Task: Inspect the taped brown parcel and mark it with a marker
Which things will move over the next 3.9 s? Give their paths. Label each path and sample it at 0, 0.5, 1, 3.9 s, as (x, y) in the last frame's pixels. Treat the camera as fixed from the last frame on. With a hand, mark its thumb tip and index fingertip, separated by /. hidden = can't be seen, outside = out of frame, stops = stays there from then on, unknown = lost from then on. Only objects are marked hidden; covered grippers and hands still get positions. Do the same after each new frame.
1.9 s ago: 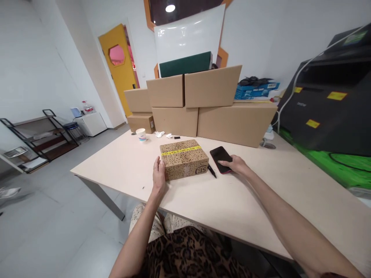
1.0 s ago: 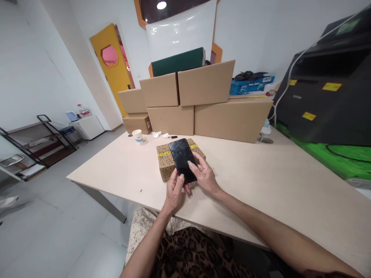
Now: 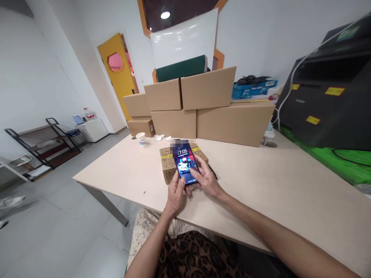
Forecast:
black smartphone with red case: (185, 163) (186, 163) (188, 161) (229, 162)
right hand: (190, 169)/(191, 155) (191, 176)/(192, 170) (195, 176)/(193, 171) (227, 162)/(231, 165)

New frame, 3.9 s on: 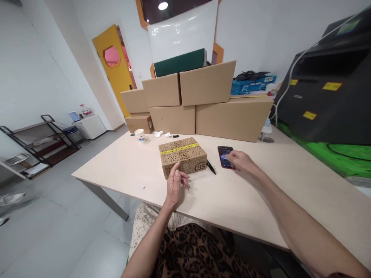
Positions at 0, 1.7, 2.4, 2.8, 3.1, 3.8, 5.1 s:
brown parcel with yellow tape: (183, 157) (182, 160) (188, 151) (186, 153) (186, 150) (192, 160) (197, 151)
black smartphone with red case: (227, 157) (239, 149) stops
left hand: (178, 170)/(180, 161) (158, 168)/(152, 158) (170, 157)/(171, 148) (170, 158)/(176, 153) (164, 151)/(163, 146) (170, 162)/(174, 154) (179, 156)/(172, 149)
right hand: (224, 157)/(228, 160) (203, 148)/(197, 150) (204, 144)/(199, 154) (206, 142)/(196, 148) (216, 131)/(201, 141) (209, 133)/(200, 139) (216, 140)/(205, 145)

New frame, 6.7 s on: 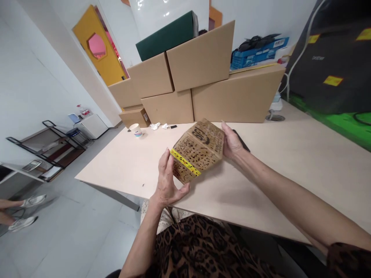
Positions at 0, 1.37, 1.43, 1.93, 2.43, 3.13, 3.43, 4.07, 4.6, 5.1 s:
brown parcel with yellow tape: (197, 151) (189, 151) (191, 151) (188, 159) (193, 154) (192, 151) (200, 163) (188, 145) (182, 148) (197, 152)
left hand: (188, 180)/(171, 157) (143, 146)/(163, 140) (145, 144)/(163, 138) (158, 153)/(157, 141) (163, 162)/(165, 150) (175, 178)/(167, 155) (182, 187)/(178, 160) (190, 183)/(180, 159) (164, 150)/(165, 140) (198, 193)/(195, 171)

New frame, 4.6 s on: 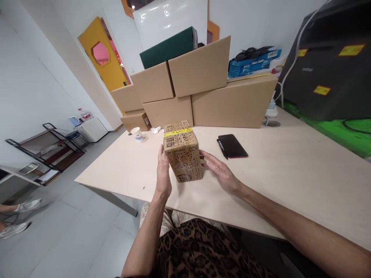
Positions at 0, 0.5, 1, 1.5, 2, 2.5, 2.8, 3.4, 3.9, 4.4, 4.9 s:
brown parcel with yellow tape: (183, 151) (197, 155) (198, 156) (201, 162) (210, 165) (212, 182) (212, 177) (207, 160) (193, 154) (199, 158) (192, 157)
left hand: (165, 153)/(166, 144) (198, 195)/(195, 174) (202, 189)/(196, 166) (179, 162)/(166, 149) (193, 181)/(170, 149) (192, 169)/(177, 145) (188, 163)/(177, 143) (180, 179)/(170, 149) (156, 154)/(165, 155) (175, 159)/(184, 160) (174, 155)/(178, 152)
right hand: (206, 161)/(197, 152) (222, 144)/(212, 146) (209, 163)/(221, 132) (223, 149)/(225, 131) (234, 148)/(222, 132) (237, 143)/(217, 138) (232, 141)/(216, 139) (224, 140)/(211, 145) (218, 151)/(211, 140) (220, 156)/(218, 132) (209, 154)/(205, 144)

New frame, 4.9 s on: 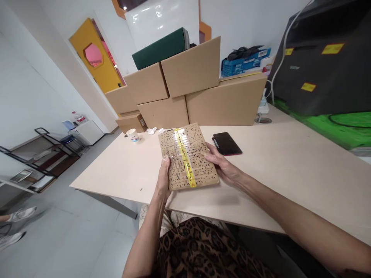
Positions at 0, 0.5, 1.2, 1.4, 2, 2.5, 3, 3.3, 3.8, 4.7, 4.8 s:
brown parcel with yellow tape: (187, 157) (184, 158) (175, 155) (176, 155) (170, 153) (172, 149) (174, 149) (180, 151) (180, 147) (174, 147) (174, 147)
black marker pen: (217, 145) (217, 145) (217, 145) (217, 145) (217, 145) (216, 147) (217, 146) (217, 149) (209, 126) (177, 136) (177, 139)
left hand: (169, 155)/(174, 152) (158, 155)/(169, 152) (155, 157)/(163, 153) (160, 160)/(163, 152) (176, 168)/(147, 156) (182, 166)/(165, 153) (181, 165)/(165, 153) (173, 170)/(165, 151) (173, 168)/(167, 149) (177, 172)/(170, 149) (177, 172)/(171, 150)
right hand: (203, 153)/(200, 143) (204, 145)/(193, 152) (203, 148)/(195, 155) (205, 147)/(196, 151) (195, 167)/(192, 167) (216, 148)/(213, 149) (218, 149)/(219, 149) (217, 153)/(216, 148) (202, 124)/(208, 131) (165, 145)/(175, 150) (164, 146)/(175, 152)

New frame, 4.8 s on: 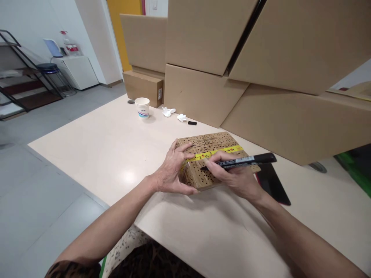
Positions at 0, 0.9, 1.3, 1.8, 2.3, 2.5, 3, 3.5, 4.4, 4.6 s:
black smartphone with red case: (273, 184) (273, 184) (273, 184) (267, 174) (277, 176) (306, 183) (331, 181) (271, 209) (228, 193) (228, 194)
black marker pen: (239, 161) (267, 169) (247, 210) (259, 209) (259, 209) (263, 205) (255, 170) outside stops
left hand: (197, 194)/(198, 158) (196, 194)/(195, 155) (196, 193)/(195, 154) (194, 189)/(192, 153) (233, 233)/(247, 220) outside (288, 199)/(266, 169) (253, 224)/(208, 166) (220, 206)/(186, 162) (220, 206)/(187, 162)
right hand: (203, 159)/(212, 171) (230, 158)/(229, 169) (243, 199)/(226, 196) (255, 175)/(281, 169) (276, 173)/(287, 182) (301, 176)/(306, 188) (324, 179)/(313, 182) (264, 198)/(248, 168) (225, 186)/(217, 157) (226, 187)/(219, 158)

